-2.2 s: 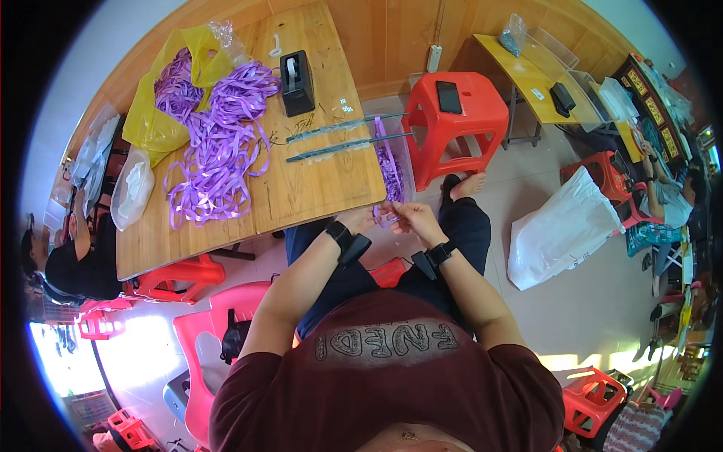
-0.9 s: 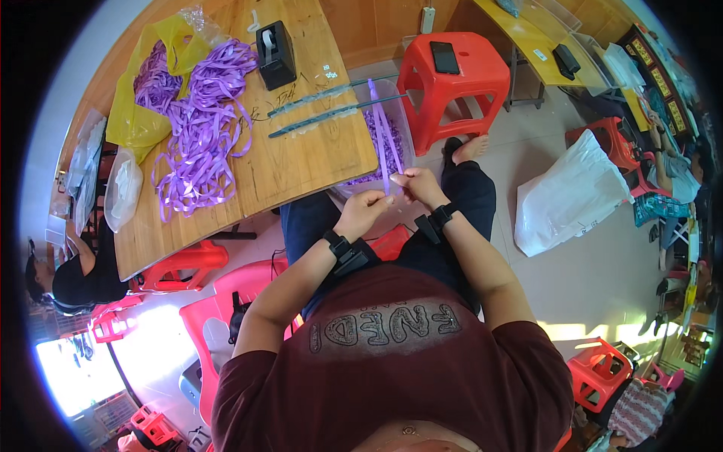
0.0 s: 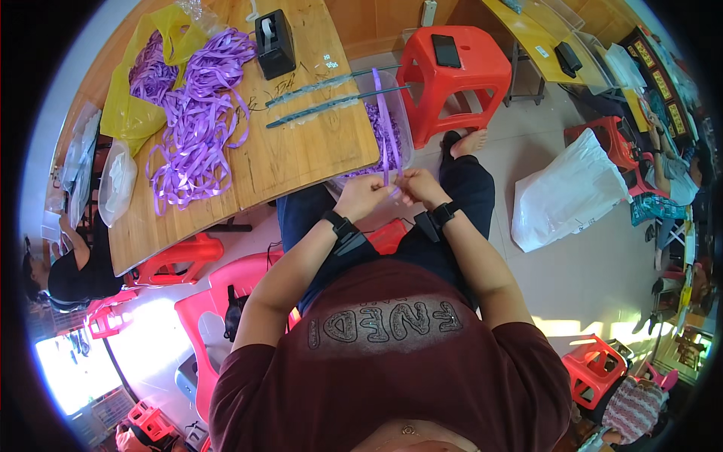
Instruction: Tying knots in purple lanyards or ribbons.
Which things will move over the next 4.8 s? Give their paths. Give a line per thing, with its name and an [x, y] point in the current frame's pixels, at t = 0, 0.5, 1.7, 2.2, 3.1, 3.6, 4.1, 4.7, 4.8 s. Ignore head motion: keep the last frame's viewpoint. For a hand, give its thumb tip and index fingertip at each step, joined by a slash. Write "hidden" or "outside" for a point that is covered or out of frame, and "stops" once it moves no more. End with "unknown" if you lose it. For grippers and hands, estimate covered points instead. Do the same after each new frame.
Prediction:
purple satin ribbon strip: [387, 141] [389, 141] [408, 173] [404, 179] [386, 253] [378, 179] [331, 162] [350, 203] [356, 209]
left hand: [389, 190]/[381, 191] [390, 174]/[393, 177] [392, 162]/[397, 175] [391, 170]/[393, 186] [342, 177]/[350, 216] [353, 176]/[375, 204] [158, 171]/[169, 188] [175, 186]/[185, 187] [199, 178]/[213, 177]
right hand: [395, 178]/[394, 185] [391, 186]/[389, 188] [410, 175]/[402, 151] [401, 193]/[407, 182] [437, 189]/[427, 227] [370, 192]/[354, 181] [473, 167]/[468, 188] [508, 142]/[500, 140] [493, 144]/[486, 134]

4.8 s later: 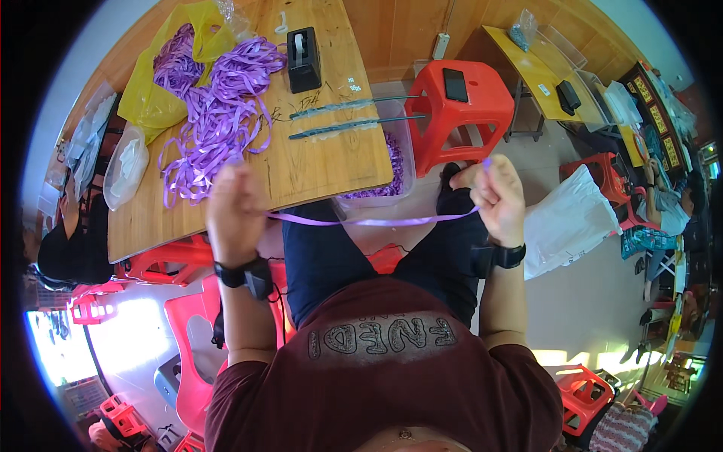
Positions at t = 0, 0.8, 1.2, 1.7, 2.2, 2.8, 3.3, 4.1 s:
purple satin ribbon strip: [371, 223] [384, 217] [383, 220] [387, 222] [398, 221] [438, 163] [414, 96] [395, 149]
left hand: [221, 175]/[235, 176] [374, 203]/[377, 194] [376, 214]/[376, 207] [380, 216]/[382, 209] [391, 210]/[390, 209] [435, 191]/[443, 168] [399, 124]/[397, 119] [387, 115]/[391, 101]
right hand: [495, 174]/[489, 165] [396, 198]/[393, 186] [396, 206]/[390, 195] [398, 213]/[393, 203] [410, 202]/[403, 183] [445, 145]/[439, 138] [414, 90]/[410, 83] [396, 190]/[397, 194]

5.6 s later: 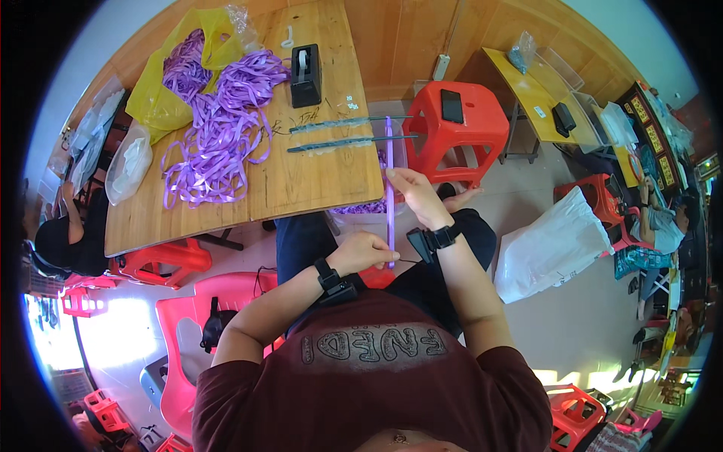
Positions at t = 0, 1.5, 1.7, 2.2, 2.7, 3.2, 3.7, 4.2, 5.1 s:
purple satin ribbon strip: [391, 192] [397, 130] [393, 136] [391, 136] [395, 157] [397, 118] [391, 126] stops
left hand: [397, 256]/[389, 262] [389, 102]/[390, 98] [386, 117]/[389, 113] [384, 119]/[385, 119] [386, 118]/[387, 118] [380, 111]/[379, 113] [380, 107]/[379, 110] [386, 120]/[386, 121] [393, 135]/[387, 151]
right hand: [389, 173]/[382, 182] [386, 107]/[385, 108] [380, 139]/[383, 148] [378, 153]/[379, 155] [398, 211]/[405, 215] [400, 115]/[397, 97] [387, 106]/[385, 103] [396, 136]/[387, 128] [397, 144]/[396, 152]

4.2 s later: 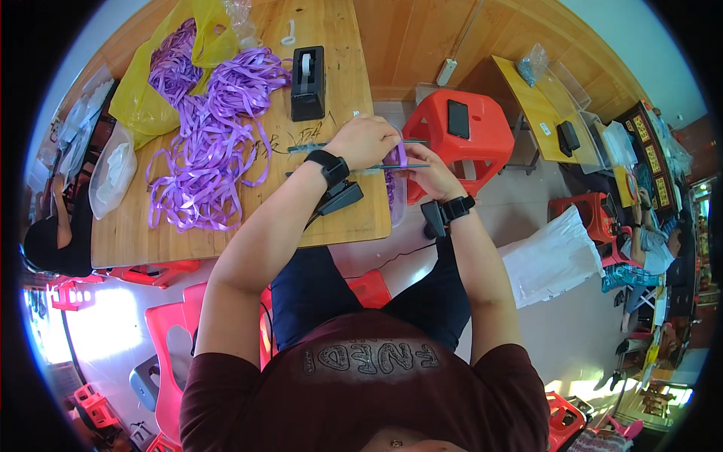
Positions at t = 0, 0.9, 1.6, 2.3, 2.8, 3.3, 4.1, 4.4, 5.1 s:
left hand: [396, 142]/[395, 141] [403, 161]/[396, 178] [404, 175]/[400, 192] [408, 179]/[408, 190] [406, 175]/[401, 185] [403, 176]/[401, 182] stops
right hand: [404, 157]/[394, 147] [408, 172]/[405, 179] [307, 77]/[315, 83] [319, 116]/[327, 119] [406, 144]/[414, 146] [411, 152]/[420, 146] [415, 141]/[412, 144] [420, 149]/[410, 156] [409, 145]/[390, 154]

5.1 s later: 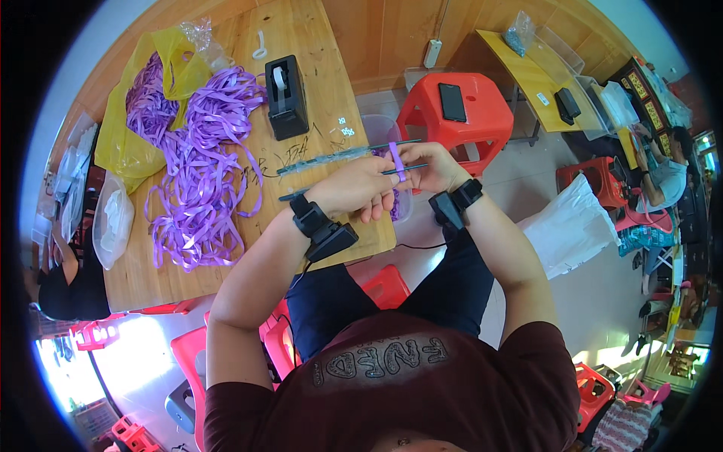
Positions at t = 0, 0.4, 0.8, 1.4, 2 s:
left hand: [395, 181]/[398, 184] [395, 180]/[397, 186] [395, 178]/[397, 185] [393, 181]/[398, 168] [223, 92]/[224, 95]
right hand: [401, 143]/[383, 156] [400, 142]/[386, 160] [400, 144]/[386, 153] [408, 153]/[406, 155] [428, 192]/[424, 177]

